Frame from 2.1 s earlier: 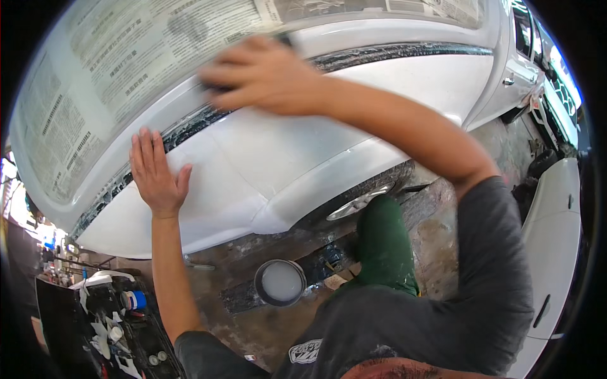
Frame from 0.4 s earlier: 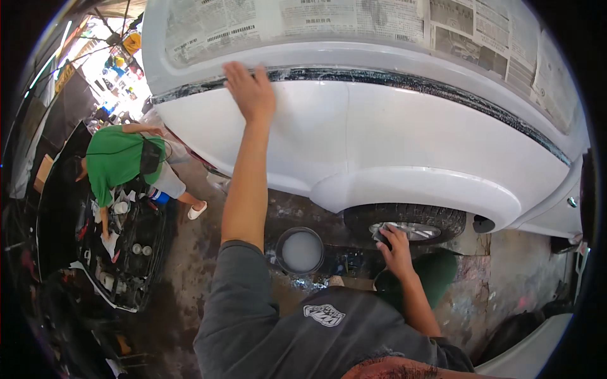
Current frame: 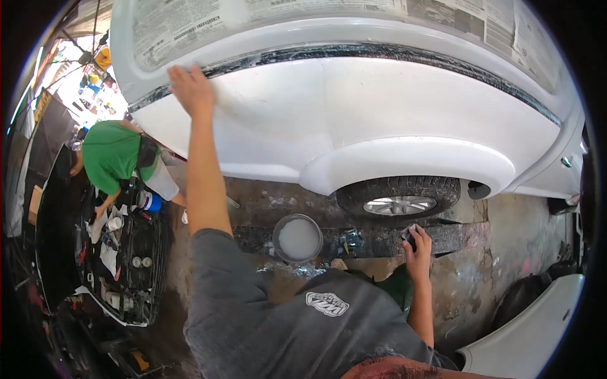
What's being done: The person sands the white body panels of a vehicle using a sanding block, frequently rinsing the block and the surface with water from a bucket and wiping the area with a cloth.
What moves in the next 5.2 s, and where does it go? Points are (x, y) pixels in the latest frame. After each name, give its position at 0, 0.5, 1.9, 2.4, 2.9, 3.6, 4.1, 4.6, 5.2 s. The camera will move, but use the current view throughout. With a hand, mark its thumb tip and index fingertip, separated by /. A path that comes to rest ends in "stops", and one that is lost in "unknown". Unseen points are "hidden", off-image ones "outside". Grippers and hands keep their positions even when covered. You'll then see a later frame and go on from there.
black rectangular sanding block: (410, 237) (417, 283) (301, 252) (296, 251) (289, 250) (315, 234) (282, 212) (291, 227) (303, 218)
dark gray sandpaper sheet: (410, 237) (417, 283) hidden (286, 233) (287, 226) (279, 214) (275, 205) (294, 216) (304, 214)
left hand: (197, 65)/(176, 66) (224, 59)/(196, 55) (287, 254)/(289, 250) (278, 244)/(288, 237) (283, 231)/(290, 220) (278, 213)/(284, 210) (270, 208)/(269, 214) (292, 214)/(299, 212) (304, 209)/(305, 204)
right hand: (405, 246)/(411, 232) (412, 287)/(420, 276) (309, 243)/(309, 248) (306, 243)/(299, 241) (299, 234)/(293, 231) (315, 224)/(314, 222) (273, 221)/(290, 202) (305, 217)/(313, 205) (311, 214)/(316, 213)

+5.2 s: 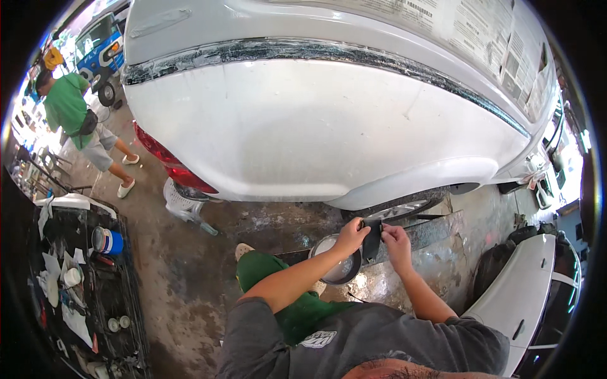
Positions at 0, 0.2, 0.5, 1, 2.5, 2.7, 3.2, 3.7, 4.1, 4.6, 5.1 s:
black rectangular sanding block: (372, 239) (377, 235) (371, 232) (404, 97) (336, 17) (367, 25) (360, 27) (361, 25) (313, 19) (327, 21) (329, 18)
dark gray sandpaper sheet: (372, 235) (377, 232) (370, 229) (401, 97) (336, 17) (367, 25) (360, 27) (361, 25) (313, 19) (327, 21) (329, 18)
left hand: (371, 230)/(366, 224) (372, 229)/(364, 217) (369, 234)/(357, 220) (356, 223)/(352, 216) (329, 209)/(328, 205) (329, 207)/(328, 203) (325, 209)/(324, 205) (324, 206)/(323, 202) (321, 206)/(320, 202) (327, 206)/(326, 201) (330, 209)/(328, 205)
right hand: (385, 234)/(387, 231) (377, 241)/(386, 225) (369, 244)/(375, 228) (397, 120)/(397, 93) (327, 40)/(308, 31) (353, 45)/(339, 30) (346, 46)/(332, 32) (346, 49)/(334, 28) (299, 43)/(286, 26) (309, 43)/(297, 28) (317, 39)/(299, 34)

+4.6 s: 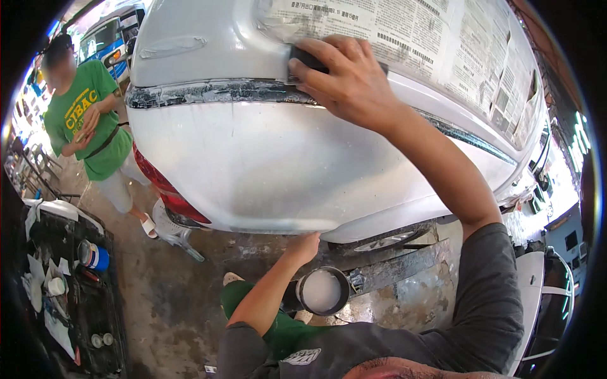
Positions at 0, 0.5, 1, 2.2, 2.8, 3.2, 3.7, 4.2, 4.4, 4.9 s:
black rectangular sanding block: (334, 64) (336, 62) (306, 59) (396, 270) (388, 307) (383, 308) (378, 318) (379, 313) (377, 319) (376, 283)
dark gray sandpaper sheet: (334, 64) (336, 62) (306, 59) hidden hidden hidden hidden hidden hidden (376, 283)
left hand: (317, 240)/(316, 235) (320, 243)/(318, 239) (325, 243)/(323, 238) (302, 104)/(270, 65) (405, 119)/(370, 81) (363, 112)/(318, 81) (248, 71)/(196, 66) (267, 43)/(213, 25) (270, 50)/(219, 28) (243, 80)/(196, 62)
right hand: (314, 86)/(305, 70) (322, 82)/(306, 77) (296, 83)/(281, 78) (390, 278)/(393, 270) (382, 311)/(386, 307) (379, 309)/(382, 305) (376, 321)/(379, 317) (374, 316)/(378, 312) (375, 318)/(379, 314) (373, 287)/(376, 277)

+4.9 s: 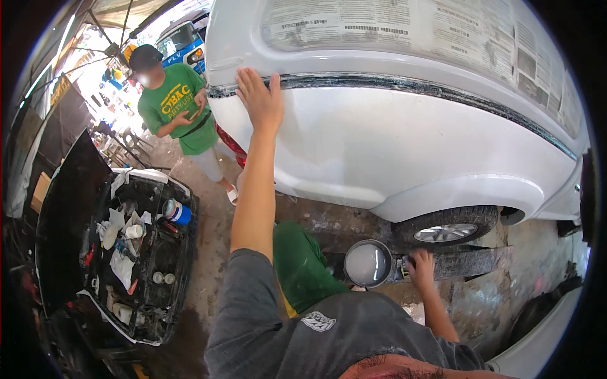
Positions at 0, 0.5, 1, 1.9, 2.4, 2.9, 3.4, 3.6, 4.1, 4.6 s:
black rectangular sanding block: (412, 262) (290, 64) (286, 59) (268, 57) (276, 55) (267, 56) (271, 56) (270, 55) (275, 56) (271, 45)
dark gray sandpaper sheet: (412, 262) (290, 64) (286, 59) (268, 57) (276, 55) (267, 56) (271, 56) (270, 55) (275, 56) (271, 45)
left hand: (278, 77)/(248, 69) (299, 170)/(285, 160) (263, 174)/(254, 169) (268, 169)/(261, 165) (268, 170)/(263, 165) (269, 169)/(265, 164) (262, 168)/(256, 165) unknown
right hand: (408, 266)/(412, 256) (279, 80)/(271, 72) (276, 70)/(268, 62) (265, 71)/(261, 66) (270, 66)/(267, 61) (265, 67)/(258, 60) (270, 69)/(263, 62) (268, 67)/(263, 60) (270, 69)/(267, 62) (273, 60)/(268, 56)

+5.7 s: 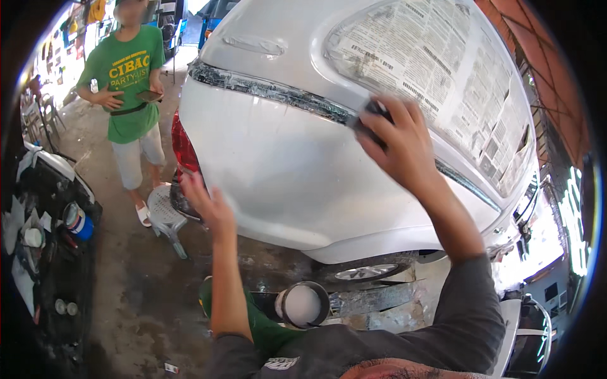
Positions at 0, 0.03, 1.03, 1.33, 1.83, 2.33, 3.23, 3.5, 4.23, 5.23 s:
black rectangular sanding block: (379, 121) (387, 146) (347, 315) (344, 321) (341, 324) (330, 314) (299, 324) hidden hidden (301, 305)
dark gray sandpaper sheet: (377, 123) (384, 148) hidden hidden hidden (330, 314) (300, 324) (308, 317) (343, 287) (345, 285)
left hand: (212, 185)/(194, 174) (227, 179)/(206, 164) (352, 111)/(316, 79) (291, 89)/(250, 74) (192, 70)/(195, 56) (292, 110)/(279, 85) (290, 315)/(285, 308) (295, 323)/(290, 316) (325, 281)/(322, 293) (337, 285)/(336, 282)
right hand: (360, 137)/(360, 124) (368, 161)/(369, 146) (343, 319)/(346, 315) (340, 323)/(343, 320) (338, 326)/(341, 324) (331, 302)/(326, 303) (299, 311)/(298, 308) (300, 309)/(300, 305) (350, 290)/(347, 288) (350, 289)/(355, 291)

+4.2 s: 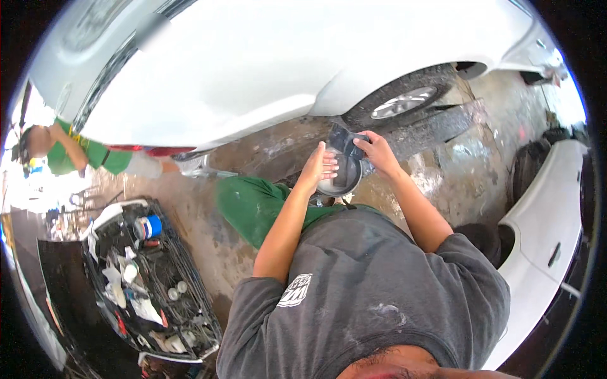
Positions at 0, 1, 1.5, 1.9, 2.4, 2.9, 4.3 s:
dark gray sandpaper sheet: (345, 142) (340, 142) (338, 142) (334, 133) (323, 144) (325, 148) (139, 64)
left hand: (321, 144)/(332, 155) (327, 147)/(327, 142) (328, 143)/(326, 139) (330, 139)/(333, 132) (309, 147)/(311, 139) (324, 152)/(320, 144) (298, 131)/(298, 122)
right hand: (355, 143)/(353, 141) (350, 144)/(357, 143) (348, 139)/(354, 136) (343, 149)/(337, 139) (332, 145)/(334, 139) (334, 151)/(335, 144) (149, 51)/(125, 67)

